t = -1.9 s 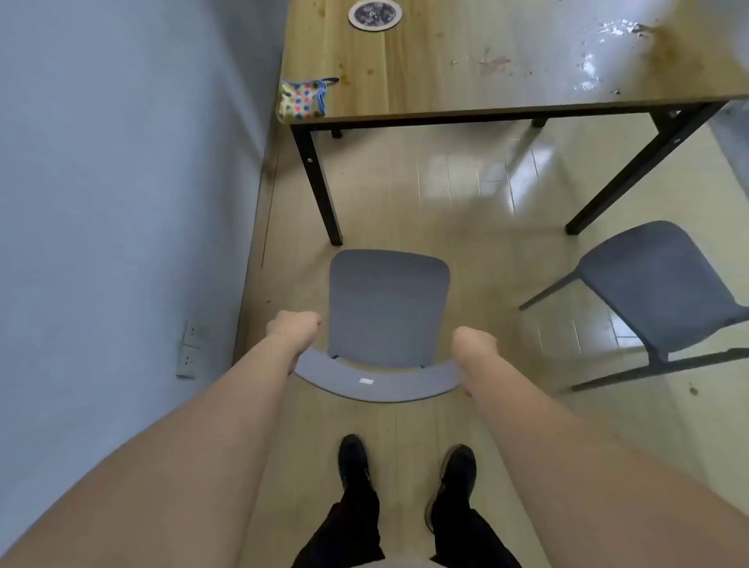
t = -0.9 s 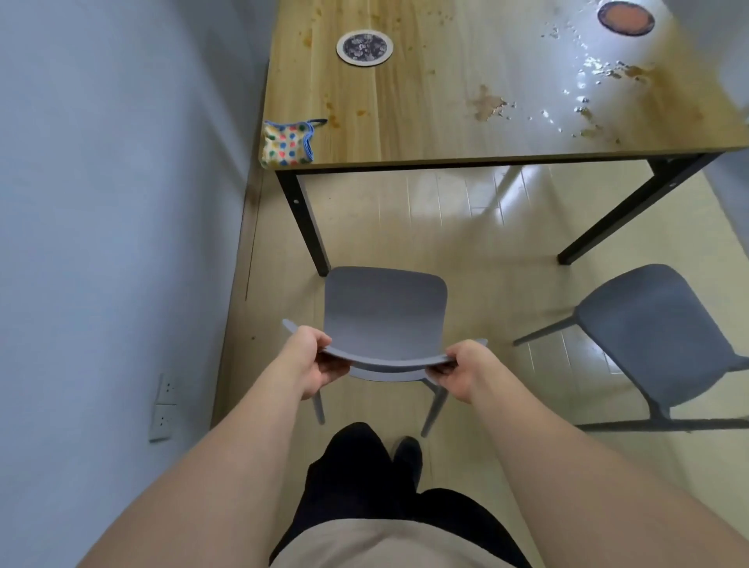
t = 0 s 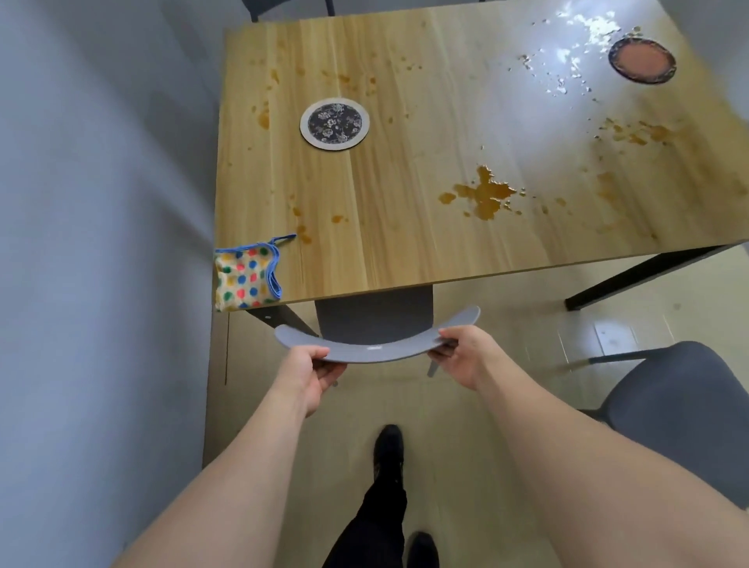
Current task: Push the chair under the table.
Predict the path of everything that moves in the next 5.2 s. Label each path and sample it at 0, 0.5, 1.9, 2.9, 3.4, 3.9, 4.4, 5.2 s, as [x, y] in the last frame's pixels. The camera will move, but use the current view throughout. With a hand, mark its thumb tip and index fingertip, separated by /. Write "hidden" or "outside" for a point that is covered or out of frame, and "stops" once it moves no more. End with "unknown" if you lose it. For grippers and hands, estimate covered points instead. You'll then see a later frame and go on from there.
gray plastic chair with white sticker: [374, 331] [370, 321] [399, 309] stops
gray plastic chair: [685, 410] [685, 410] [685, 410] [710, 431] [715, 400] [695, 329] [668, 286] [725, 255]
left hand: [329, 355]/[329, 348] [329, 323]/[329, 320] outside outside outside outside [667, 295]/[650, 287] outside
right hand: [437, 338]/[436, 332] [423, 303]/[419, 308] outside outside outside outside outside outside

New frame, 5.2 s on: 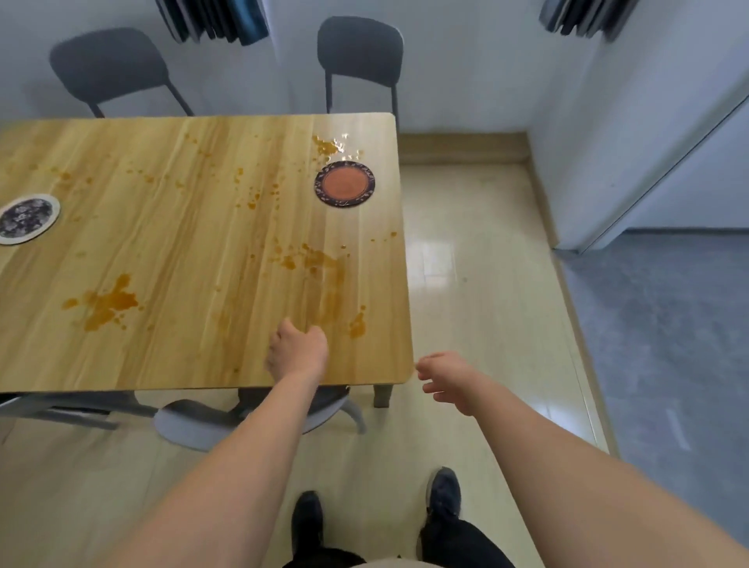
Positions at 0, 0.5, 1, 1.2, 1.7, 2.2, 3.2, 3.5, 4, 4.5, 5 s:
gray plastic chair: [360, 56] [360, 56] [360, 56] [360, 56] [360, 56] [360, 56] [340, 62] [323, 72] [298, 104] [301, 137] [305, 142]
left hand: [307, 328]/[285, 319] [484, 205]/[459, 199] [495, 95]/[476, 102] [492, 71]/[494, 76] [472, 1]/[463, 24] [401, 7]/[401, 25] [368, 40]/[366, 39] [341, 44]/[334, 49] [331, 81]/[324, 85] [317, 101]/[314, 109] [210, 75]/[215, 80]
right hand: [420, 368]/[416, 372] [535, 237]/[538, 239] [536, 106]/[531, 113] [535, 81]/[533, 93] [505, 13]/[500, 22] outside [347, 25]/[342, 28] [322, 30]/[318, 32] [299, 71]/[296, 73] [277, 75]/[280, 86] [199, 59]/[202, 70]

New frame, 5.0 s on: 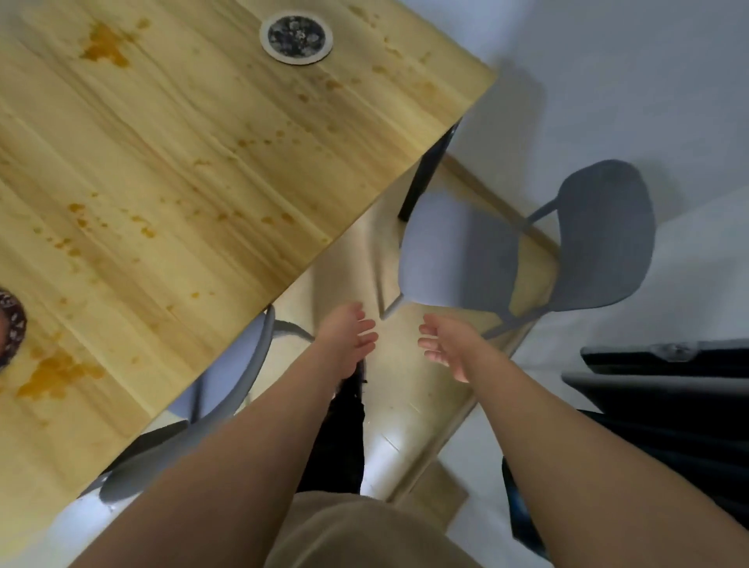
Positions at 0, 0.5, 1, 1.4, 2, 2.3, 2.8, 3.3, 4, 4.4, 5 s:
gray plastic chair: [503, 255] [503, 255] [512, 250] [483, 239] [421, 224] [420, 211] [390, 239] [386, 241] [411, 212] [421, 202] [421, 199]
left hand: [360, 307]/[369, 318] [502, 225]/[505, 237] [579, 228]/[587, 227] [550, 245]/[538, 273] [429, 226]/[429, 222] [403, 221]/[398, 214] [382, 210]/[377, 219] [420, 213]/[406, 209] [424, 189]/[418, 184] [433, 182]/[426, 175] [433, 178]/[427, 169]
right hand: [425, 320]/[419, 319] [598, 234]/[593, 231] [638, 227]/[627, 242] [579, 195]/[574, 210] [471, 161]/[464, 165] [459, 175]/[449, 177] [447, 168]/[441, 182] [447, 157]/[439, 158] [476, 122]/[472, 128] [487, 115]/[484, 119] [486, 112]/[478, 117]

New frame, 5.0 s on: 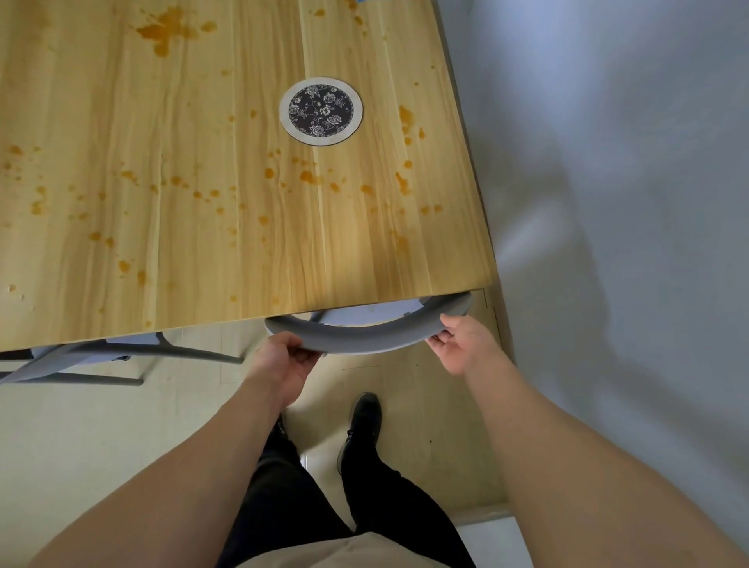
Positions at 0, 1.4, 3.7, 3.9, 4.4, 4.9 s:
gray plastic chair: [64, 357] [64, 357] outside outside outside outside
gray plastic chair: [369, 331] [356, 319] stops
left hand: [302, 347]/[306, 333] [73, 379]/[95, 378] outside outside outside outside
right hand: [436, 319]/[434, 313] [171, 395]/[182, 380] outside outside outside outside

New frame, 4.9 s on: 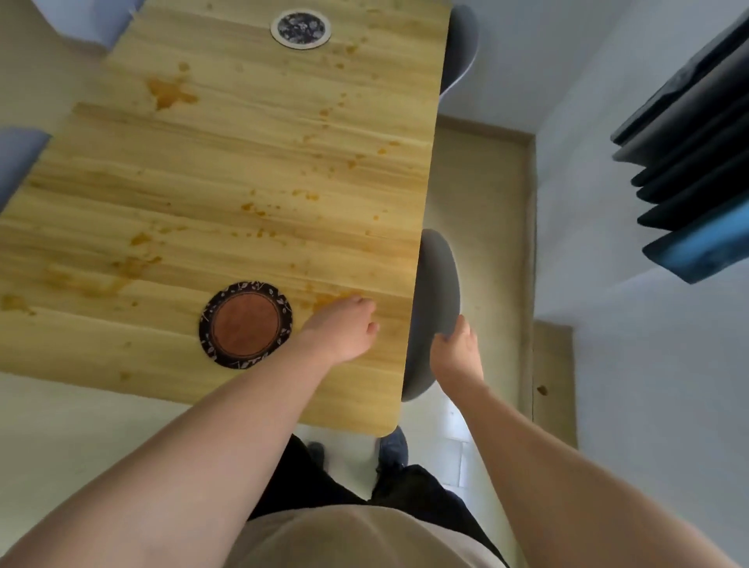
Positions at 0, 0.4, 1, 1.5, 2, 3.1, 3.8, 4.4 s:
gray plastic chair: [18, 158] [18, 158] [18, 158] [18, 158] [18, 158] outside outside outside
left hand: [376, 320]/[370, 307] [332, 338]/[343, 315] [180, 346]/[209, 323] [51, 299]/[91, 276] outside outside/[25, 158] outside/[15, 182] outside/[13, 178]
right hand: [447, 339]/[454, 319] [379, 392]/[394, 377] [230, 388]/[272, 378] [84, 354]/[136, 348] outside outside outside outside

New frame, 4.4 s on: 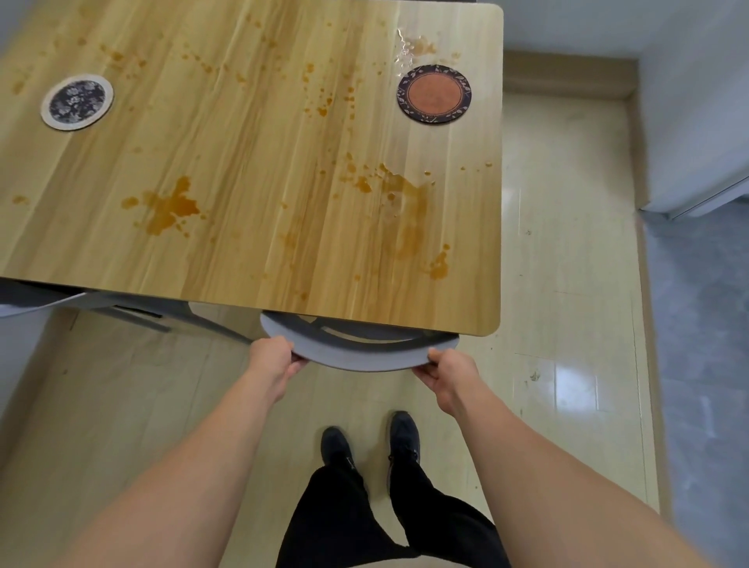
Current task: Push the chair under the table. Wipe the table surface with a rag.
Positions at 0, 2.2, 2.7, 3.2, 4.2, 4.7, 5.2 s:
gray plastic chair with white sticker: [47, 300] hidden outside stops
gray plastic chair: [357, 345] [135, 303] [135, 303] [135, 303] hidden hidden hidden

